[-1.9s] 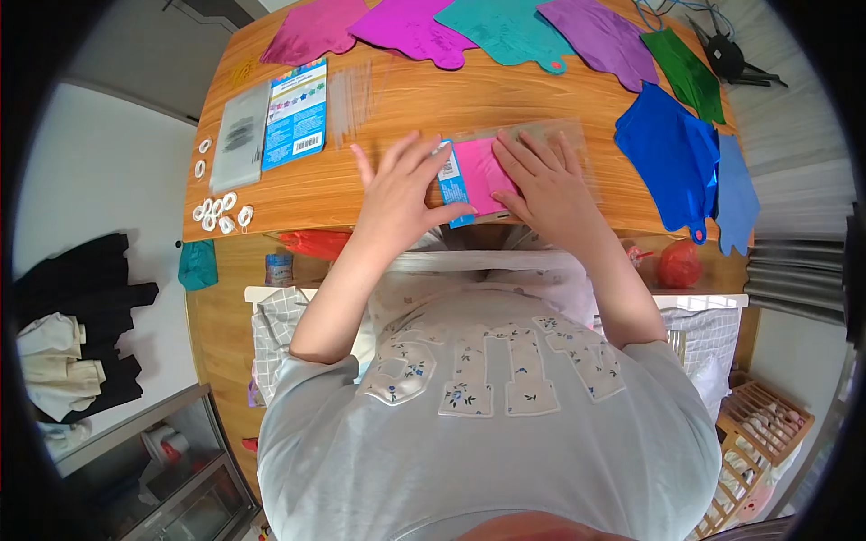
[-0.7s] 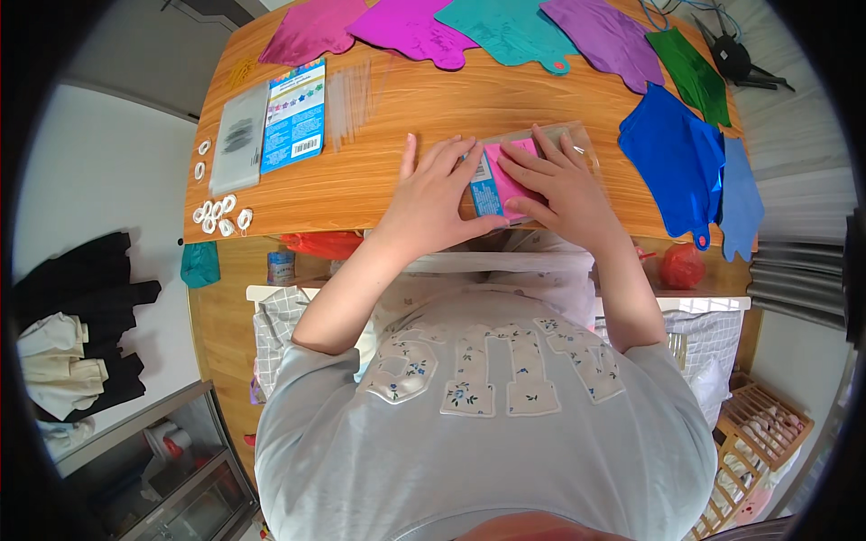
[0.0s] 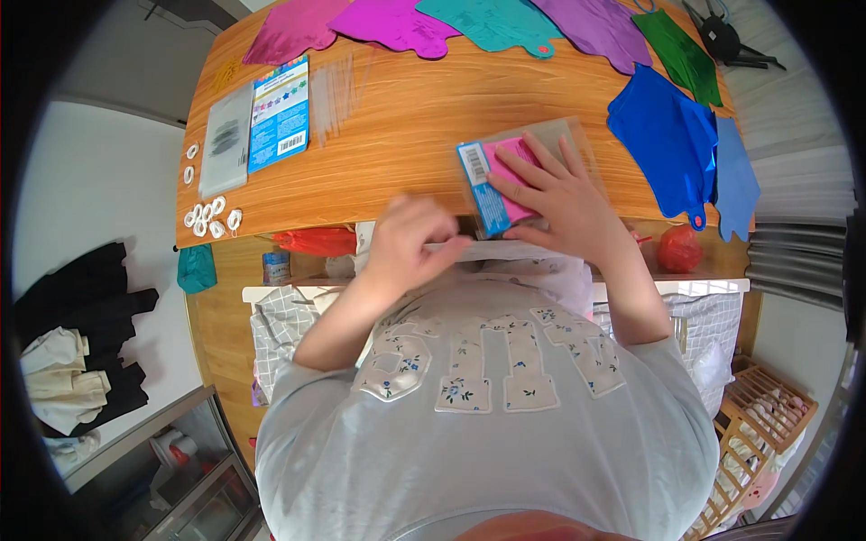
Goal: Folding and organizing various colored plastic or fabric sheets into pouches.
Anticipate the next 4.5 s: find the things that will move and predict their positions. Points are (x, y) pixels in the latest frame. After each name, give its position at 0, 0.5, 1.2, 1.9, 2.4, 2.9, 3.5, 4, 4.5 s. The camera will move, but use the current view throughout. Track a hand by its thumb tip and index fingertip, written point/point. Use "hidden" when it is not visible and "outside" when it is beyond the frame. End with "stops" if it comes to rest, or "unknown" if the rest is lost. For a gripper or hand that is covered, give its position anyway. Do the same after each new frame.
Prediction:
clear pouch with pink sheet and blue card: (522, 176) (493, 234) (485, 224) (456, 175) (481, 143) (488, 138) (487, 134) (486, 141) (498, 161)
clear plastic straw: hidden hidden hidden hidden hidden (355, 81) (552, 203) (552, 197) hidden
left hand: (457, 251)/(455, 206) (438, 248)/(454, 246) (421, 235)/(437, 230) (444, 224)/(451, 226) (376, 90)/(359, 81) (404, 122)/(395, 122) (491, 182)/(508, 155) (508, 187)/(511, 170) (519, 201)/(507, 124)
right hand: (513, 233)/(491, 173) (572, 223)/(573, 188) (565, 205)/(562, 186) (512, 211)/(506, 171) (524, 190)/(508, 171) (532, 206)/(526, 186) (579, 219)/(580, 216) (572, 219)/(576, 214) (572, 206)/(568, 186)

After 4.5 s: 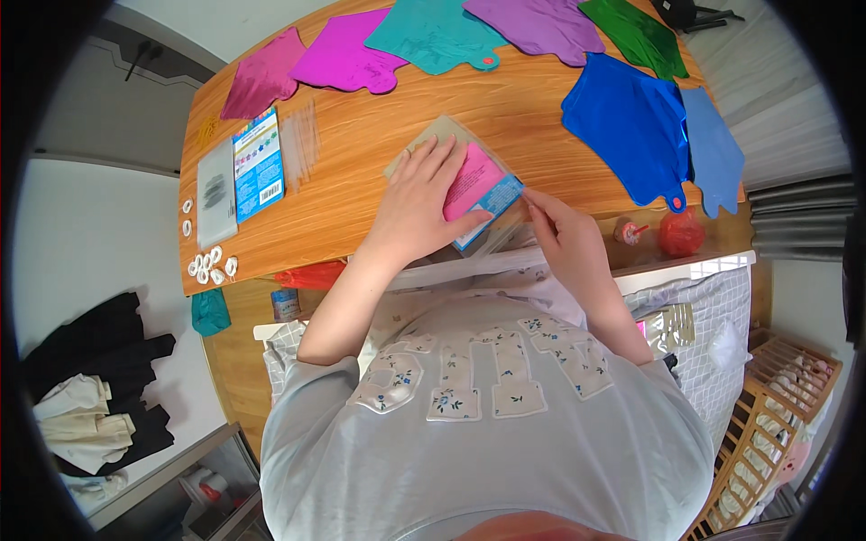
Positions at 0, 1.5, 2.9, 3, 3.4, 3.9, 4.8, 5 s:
clear pouch with pink sheet and blue card: (457, 181) (454, 180) (476, 166) (478, 169) (478, 166) (473, 170) (464, 176) (463, 175)
left hand: (484, 217)/(461, 144) (460, 230)/(478, 155) (475, 190)/(486, 175) (476, 192)/(489, 176) (474, 188)/(485, 166) unknown
right hand: (538, 213)/(532, 193) (511, 214)/(511, 204) (636, 426)/(645, 426) (636, 424)/(647, 424) (638, 427)/(649, 428) (638, 422)/(649, 423) (599, 249)/(601, 232) (519, 206)/(503, 187)

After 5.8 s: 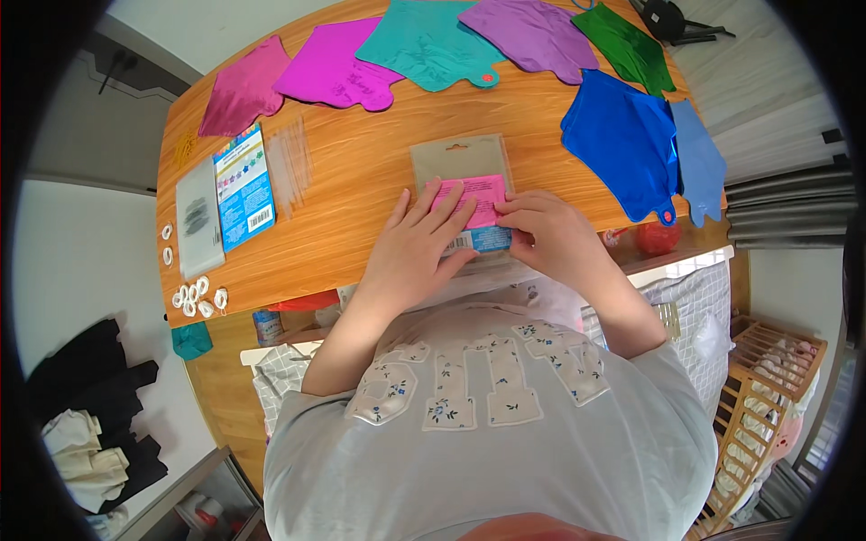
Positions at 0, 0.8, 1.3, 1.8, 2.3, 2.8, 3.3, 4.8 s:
clear pouch with pink sheet and blue card: (464, 197) (462, 193) (450, 203) (444, 210) (436, 209) (434, 214) (443, 225) (450, 246)
left hand: (470, 251)/(470, 198) (415, 259)/(452, 262) (423, 265)/(457, 274) (428, 268)/(457, 282) (403, 265)/(439, 288) (416, 289)/(416, 262) (418, 288)/(423, 258) (454, 294)/(449, 256)
right hand: (518, 236)/(503, 219) (459, 276)/(453, 264) (458, 290)/(450, 278) (455, 293)/(454, 291) (628, 213)/(616, 209) (505, 272)/(491, 229) (495, 278)/(481, 261) (488, 287)/(481, 244)

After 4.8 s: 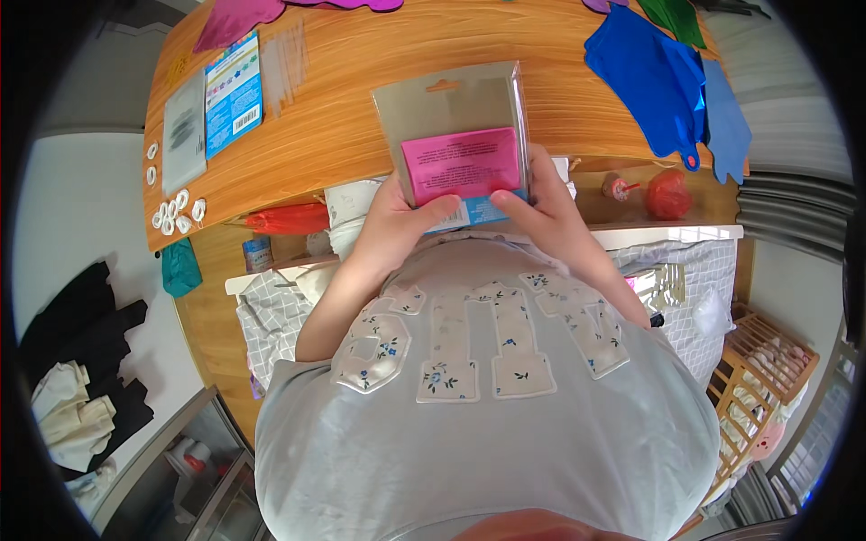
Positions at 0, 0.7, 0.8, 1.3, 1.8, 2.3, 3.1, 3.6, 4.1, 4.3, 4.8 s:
clear pouch with pink sheet and blue card: (456, 149) (476, 150) (494, 161) (645, 316) (618, 322) (614, 309) (600, 308) (626, 299) (614, 303) stops
left hand: (455, 202)/(453, 161) (488, 251)/(491, 236) (486, 244)/(490, 239) (465, 243)/(467, 242) (454, 228)/(456, 229) stops
right hand: (495, 196)/(492, 150) (497, 224)/(503, 201) (507, 240)/(511, 225) (625, 323)/(624, 321) (620, 331)/(625, 331) (622, 321)/(628, 311) (635, 302)/(647, 296) (622, 311)/(629, 302) (631, 299)/(641, 296) (624, 300)/(634, 299) (618, 297)/(630, 296)

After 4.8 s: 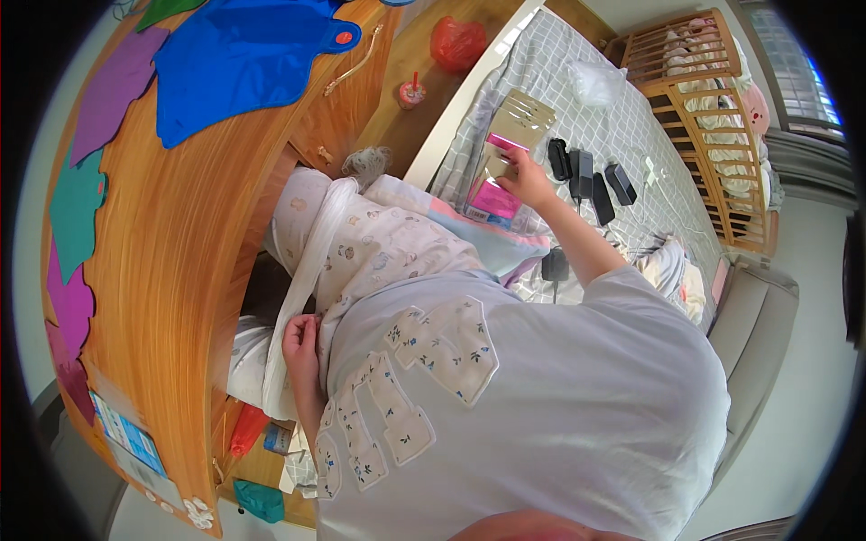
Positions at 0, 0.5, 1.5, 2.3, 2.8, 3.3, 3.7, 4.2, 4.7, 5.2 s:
clear pouch with pink sheet and blue card: (498, 192) (498, 193) (510, 167) (508, 166) (508, 166) (522, 157) (480, 201) (493, 177) (506, 154) (517, 134)
stack of filled pouches: (514, 133) (514, 133) (514, 133) (509, 132) (510, 129) (512, 140) (476, 195) stops
left hand: (309, 319)/(314, 317) (310, 319)/(314, 317) (311, 319)/(315, 317) (311, 319)/(315, 318) (311, 319)/(315, 317) (315, 322)/(318, 320) (315, 317)/(318, 315) (325, 310)/(325, 308) (328, 311)/(329, 309) (320, 322)/(323, 321)
right hand: (499, 178)/(508, 163) (498, 180)/(503, 160) (514, 151)/(525, 120) (513, 152)/(527, 110) (513, 152)/(529, 116) (530, 141)/(538, 135) (489, 218)/(486, 189) (475, 187)/(472, 171) (486, 177)/(491, 158) (510, 160)/(516, 144)

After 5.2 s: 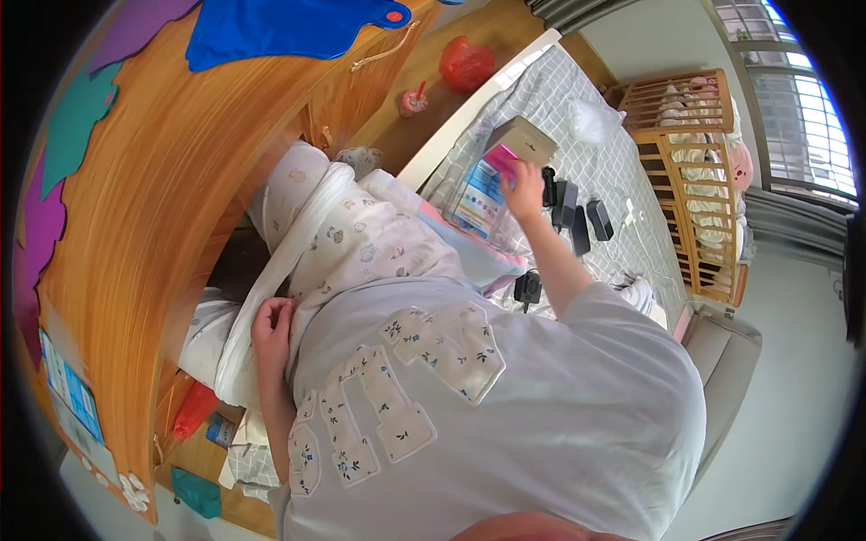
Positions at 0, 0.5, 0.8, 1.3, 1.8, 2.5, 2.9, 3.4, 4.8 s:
clear pouch with pink sheet and blue card: (511, 153) (496, 158) (488, 178) (488, 178) (488, 178) (488, 178) (488, 178) (488, 178) hidden
thin adhesive backing strip: hidden hidden (193, 403) (192, 450) hidden hidden hidden hidden hidden
left hand: (286, 305)/(289, 305) (268, 329)/(271, 324) (210, 430)/(210, 425) (194, 457)/(195, 455) (186, 437)/(184, 436) (184, 425)/(187, 425) (191, 429)/(193, 429) (186, 442)/(187, 438) unknown
right hand: (499, 178)/(508, 163) (488, 170)/(493, 163) (394, 226)/(383, 209) (364, 230)/(343, 214) stops

